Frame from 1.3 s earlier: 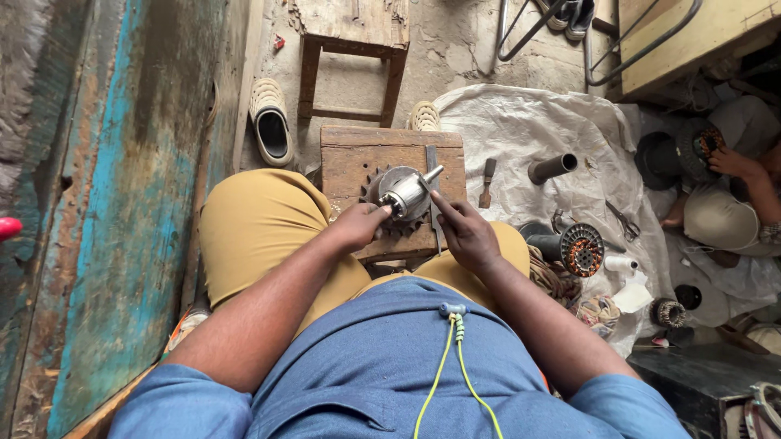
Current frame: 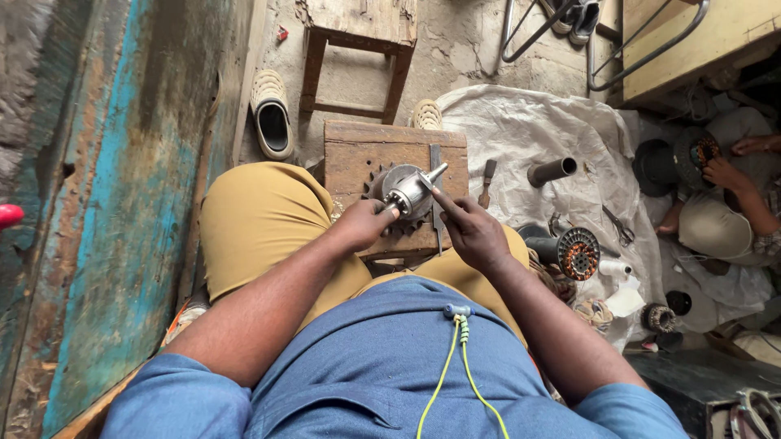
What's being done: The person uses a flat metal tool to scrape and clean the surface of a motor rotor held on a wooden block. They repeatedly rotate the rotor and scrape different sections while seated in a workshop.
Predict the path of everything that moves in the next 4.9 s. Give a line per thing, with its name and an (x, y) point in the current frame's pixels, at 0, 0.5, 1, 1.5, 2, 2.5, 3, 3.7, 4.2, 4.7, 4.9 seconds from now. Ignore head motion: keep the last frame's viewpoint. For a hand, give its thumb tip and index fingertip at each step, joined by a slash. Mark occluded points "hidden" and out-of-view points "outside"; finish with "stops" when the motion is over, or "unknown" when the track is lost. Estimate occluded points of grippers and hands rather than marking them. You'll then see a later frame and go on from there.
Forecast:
flat metal scraper with orange and black handle: (431, 190) (431, 191) (420, 195) (403, 196) (401, 195) (409, 193) (421, 192) (410, 196) (408, 197) (410, 196) (439, 194)
right hand: (440, 216)/(429, 187) (441, 218)/(430, 189) (431, 219)/(418, 191) (423, 225)/(409, 197) (420, 224)/(403, 193) (424, 214)/(410, 188) (435, 216)/(419, 187) (422, 222)/(410, 195) (425, 225)/(409, 197) (424, 221)/(409, 192) (446, 218)/(438, 189)

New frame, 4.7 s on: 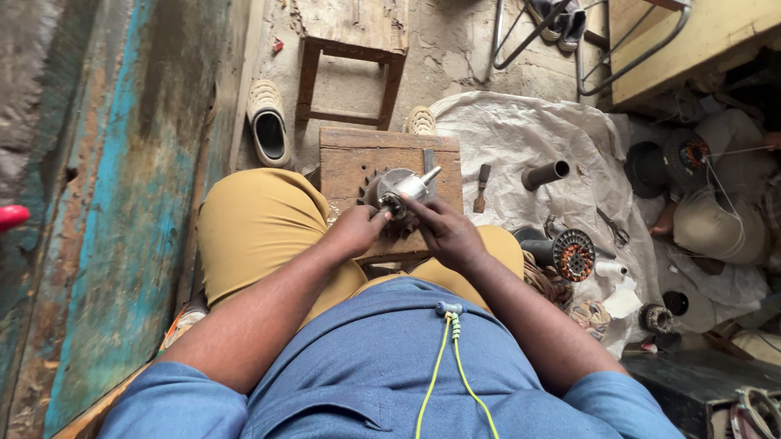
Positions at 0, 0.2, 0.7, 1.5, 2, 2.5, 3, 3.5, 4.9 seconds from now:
silver motor rotor with shaft: (408, 191) (408, 196) (407, 194) (411, 198) (415, 215) (417, 229) (410, 222) (406, 217) (402, 221)
flat metal scraper with orange and black handle: (403, 199) (431, 197) (428, 192) (433, 200) (439, 234) (420, 257) (414, 256) (406, 256) (496, 251)
left hand: (390, 215)/(380, 222) (390, 216)/(380, 222) (389, 215)/(380, 221) (393, 217)/(382, 226) (392, 223)/(379, 209) (415, 265)/(406, 248) (412, 252)/(412, 246) (394, 244)/(390, 241) (356, 196)/(360, 182)
right hand: (417, 223)/(401, 195) (439, 220)/(430, 191) (435, 217)/(427, 187) (444, 229)/(433, 197) (434, 260)/(464, 205) (415, 279)/(443, 226) (409, 283)/(433, 230) (406, 281)/(420, 228) (483, 270)/(520, 227)

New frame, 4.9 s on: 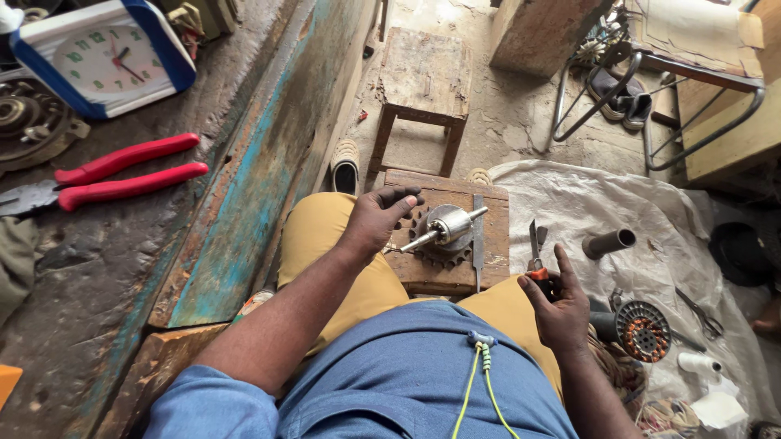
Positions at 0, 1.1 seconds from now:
silver motor rotor with shaft: (450, 226) (464, 218)
left hand: (415, 201)/(418, 193) (448, 221)/(433, 205)

